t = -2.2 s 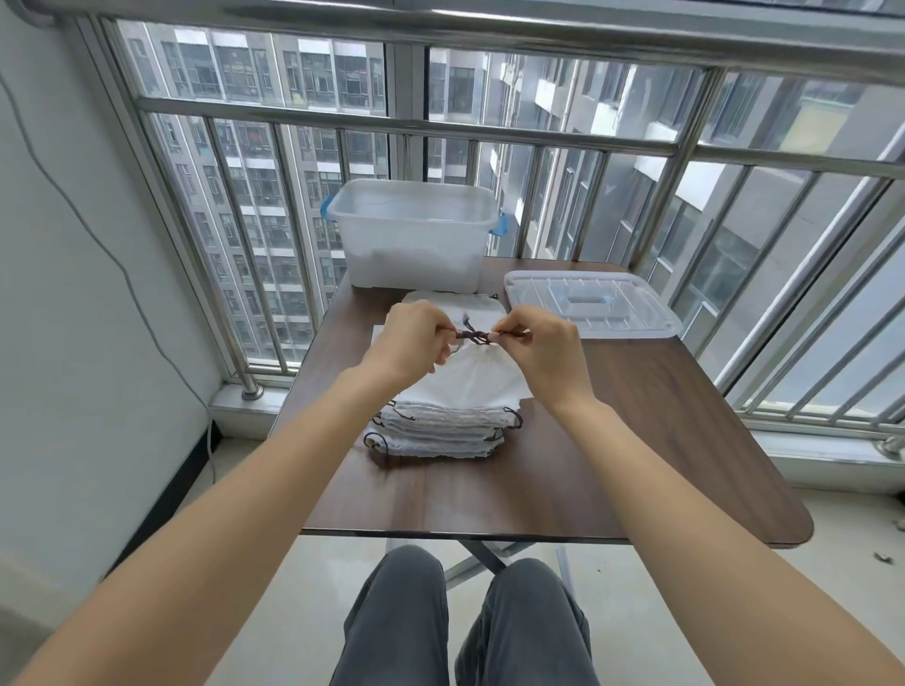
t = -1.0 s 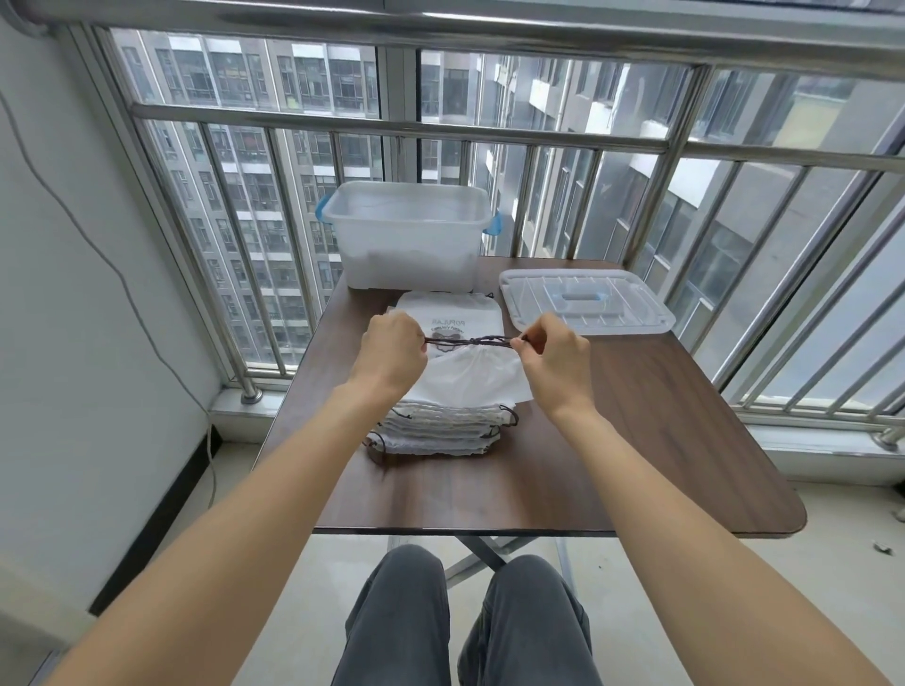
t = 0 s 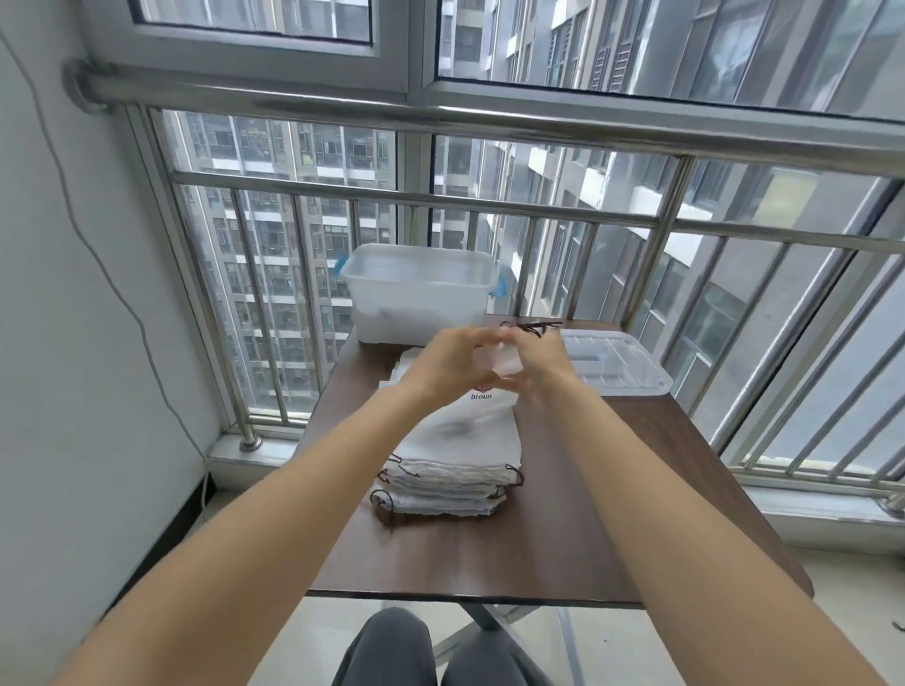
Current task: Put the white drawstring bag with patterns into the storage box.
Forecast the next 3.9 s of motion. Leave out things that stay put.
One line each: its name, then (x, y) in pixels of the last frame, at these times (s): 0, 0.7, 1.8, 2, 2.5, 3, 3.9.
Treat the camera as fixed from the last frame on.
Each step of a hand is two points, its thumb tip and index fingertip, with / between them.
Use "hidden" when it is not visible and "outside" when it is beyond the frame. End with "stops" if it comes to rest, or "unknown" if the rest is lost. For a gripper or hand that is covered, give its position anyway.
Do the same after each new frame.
white patterned drawstring bag: (499, 361) (440, 258) (420, 286) (434, 287) stops
white patterned drawstring bag: (460, 417) (460, 417) (460, 417) (460, 417) (460, 417) (451, 403) (459, 370)
left hand: (496, 374)/(503, 337) (379, 250)/(382, 233) (404, 273)/(396, 285) (410, 256)/(411, 266) (431, 322)/(434, 324) (435, 379)/(415, 373) (426, 365)/(439, 350)
right hand: (494, 331)/(516, 332) (499, 249)/(506, 254) (456, 275)/(457, 282) (445, 265)/(447, 261) (474, 354)/(465, 346) (476, 407)/(486, 385) (501, 344)/(505, 359)

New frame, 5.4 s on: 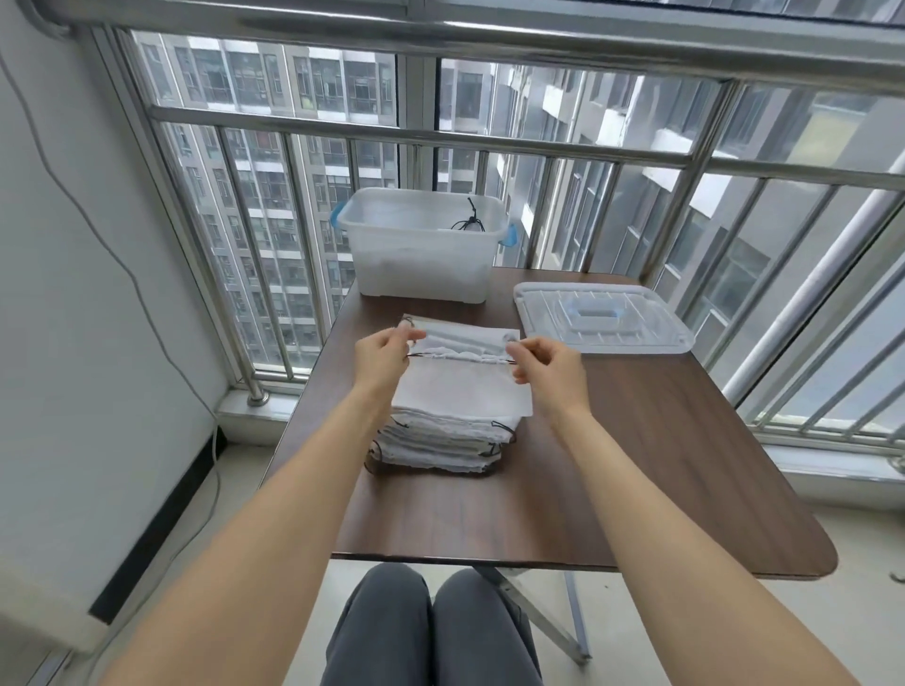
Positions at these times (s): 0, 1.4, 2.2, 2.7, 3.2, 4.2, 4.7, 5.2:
left hand: (404, 324)/(424, 335) (418, 354)/(401, 348) (463, 346)/(477, 350) (472, 326)/(490, 334) (471, 344)/(477, 358) (462, 356)/(446, 376) (411, 327)/(415, 342) (401, 327)/(399, 345)
right hand: (508, 346)/(509, 357) (512, 369)/(523, 363) (506, 348)/(493, 371) (456, 346)/(438, 360) (482, 373)/(480, 380) (493, 371)/(493, 395) (493, 364)/(484, 375) (507, 345)/(498, 359)

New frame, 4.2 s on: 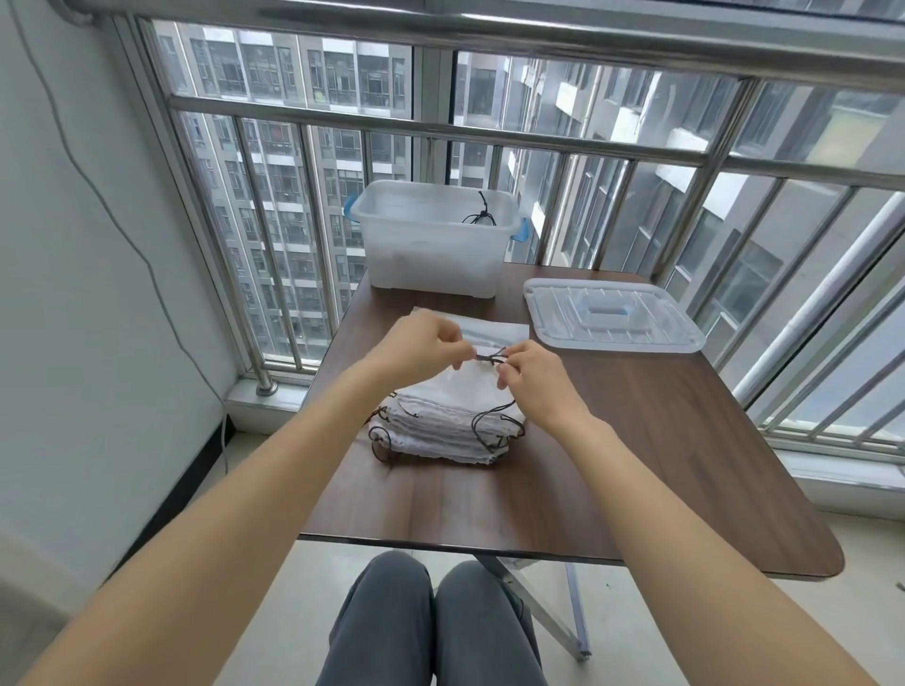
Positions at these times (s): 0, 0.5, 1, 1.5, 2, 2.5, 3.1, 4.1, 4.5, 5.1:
white patterned drawstring bag: (468, 385) (475, 381) (475, 368) (468, 373) (473, 379) (476, 387) (477, 388) (478, 376) stops
left hand: (472, 347)/(456, 366) (422, 317)/(427, 332) (412, 317)/(411, 335) (401, 316)/(398, 331) (454, 328)/(469, 331) (464, 343)/(496, 321) (481, 343)/(499, 328) (479, 329)/(470, 320) (478, 319)/(479, 321) (468, 318)/(473, 333)
right hand: (503, 363)/(502, 387) (503, 356)/(493, 367) (517, 338)/(508, 352) (513, 347)/(506, 364) (501, 310)/(489, 324) (487, 340)/(480, 324) (483, 347)/(476, 343) (486, 341)/(483, 335) (490, 322)/(487, 314) (483, 332)/(487, 332)

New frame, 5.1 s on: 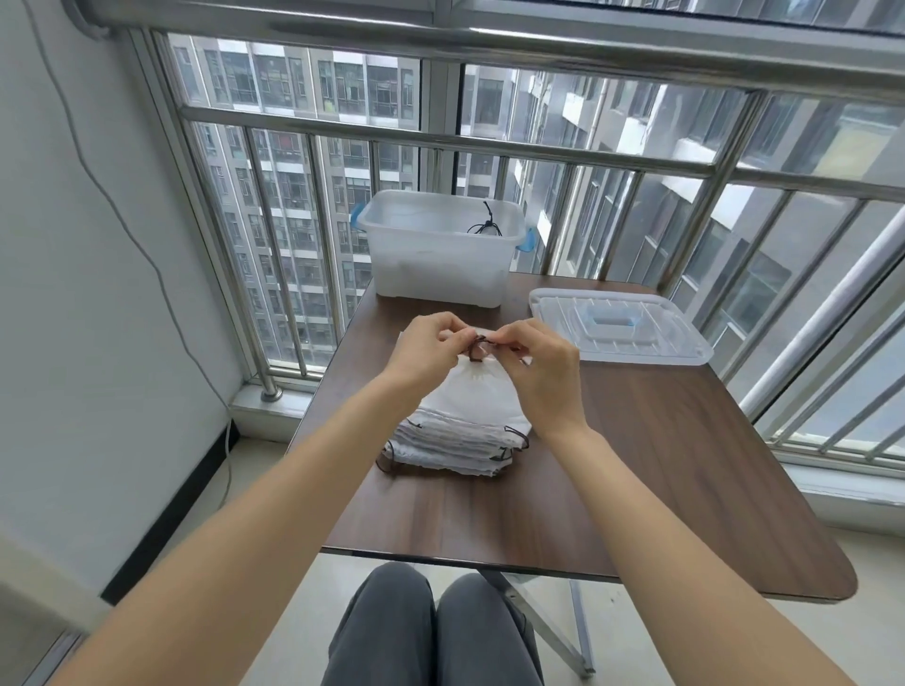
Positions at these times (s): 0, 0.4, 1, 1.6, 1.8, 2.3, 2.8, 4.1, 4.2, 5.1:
white patterned drawstring bag: (475, 386) (482, 383) (488, 379) (497, 365) (510, 345) (512, 221) (450, 141) (466, 227) stops
left hand: (473, 329)/(478, 344) (432, 327)/(438, 341) (419, 326)/(431, 341) (460, 320)/(438, 351) (451, 326)/(466, 327) (462, 210)/(449, 184) (416, 136)/(397, 104) (453, 214)/(452, 209) (450, 238)/(451, 234) (430, 383)/(430, 375)
right hand: (487, 343)/(491, 343) (512, 344)/(517, 349) (526, 342)/(531, 348) (533, 296)/(534, 301) (563, 292)/(562, 301) (564, 189)/(535, 236) (469, 132)/(470, 131) (498, 246)/(486, 237) (501, 277)/(490, 267) (530, 392)/(513, 385)

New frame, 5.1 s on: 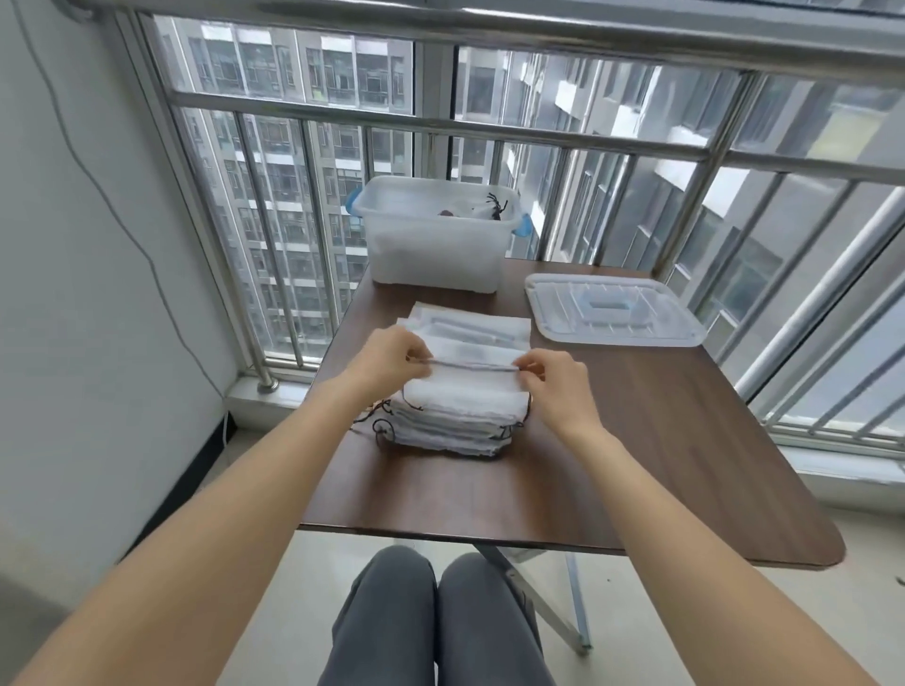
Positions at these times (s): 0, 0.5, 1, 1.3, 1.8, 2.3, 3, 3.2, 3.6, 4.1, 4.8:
white drawstring bag with red marking: (467, 382) (475, 354) (477, 363) (475, 386) (478, 381) (474, 379) (477, 393) (470, 397) (480, 383) (467, 392) (463, 385)
left hand: (430, 365)/(430, 358) (427, 317)/(418, 321) (379, 314)/(397, 320) (459, 328)/(439, 341) (457, 341)/(423, 351) (423, 342)/(412, 359) (459, 334)/(469, 340) (473, 326)/(494, 329) (475, 325)/(490, 340) (488, 340)/(499, 349) (445, 312)/(455, 313)
right hand: (528, 372)/(512, 367) (556, 338)/(548, 340) (571, 351)/(570, 346) (534, 327)/(531, 334) (520, 347)/(537, 370) (529, 356)/(540, 380) (504, 339)/(500, 345) (484, 339)/(479, 345) (501, 350)/(495, 356) (484, 372)/(480, 376) (498, 358)/(499, 369)

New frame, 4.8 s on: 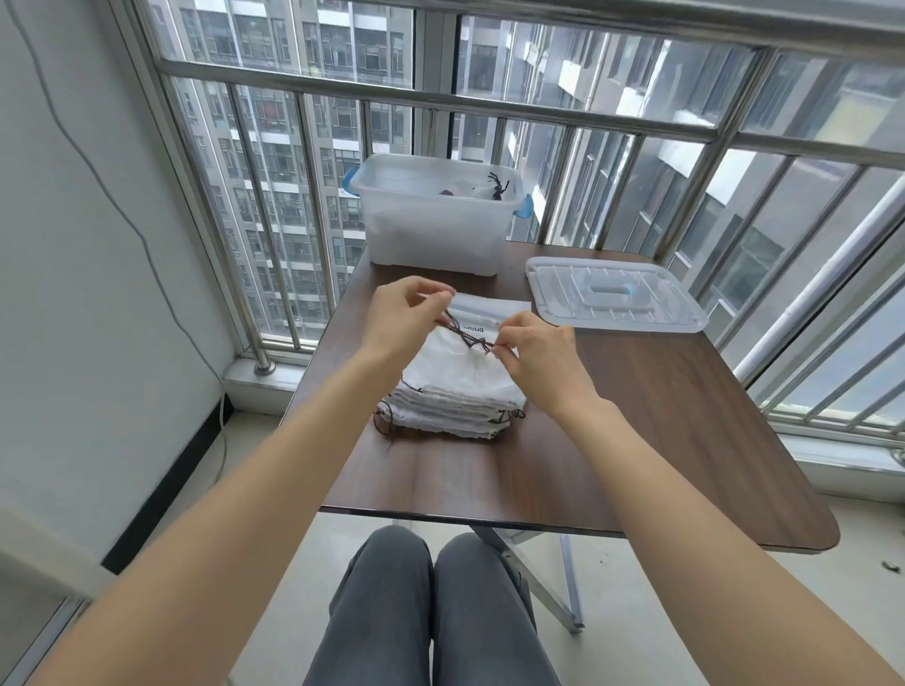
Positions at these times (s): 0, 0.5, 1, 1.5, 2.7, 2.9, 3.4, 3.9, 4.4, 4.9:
white drawstring bag with red marking: (461, 368) (468, 376) (478, 364) (482, 363) (479, 381) (479, 376) (480, 373) (479, 366) stops
left hand: (444, 292)/(454, 294) (460, 349)/(452, 346) (429, 319)/(424, 329) (446, 321)/(439, 328) (485, 327)/(513, 298) (486, 324)/(513, 300) (493, 324)/(476, 305) (475, 317)/(464, 302) (480, 307)/(484, 305) (484, 317)/(496, 326)
right hand: (497, 340)/(498, 351) (502, 334)/(505, 348) (541, 334)/(538, 345) (544, 330)/(542, 337) (500, 308)/(497, 313) (494, 319)/(484, 319) (492, 314)/(486, 325) (495, 312)/(489, 321) (511, 311)/(512, 317) (501, 316)/(511, 319)

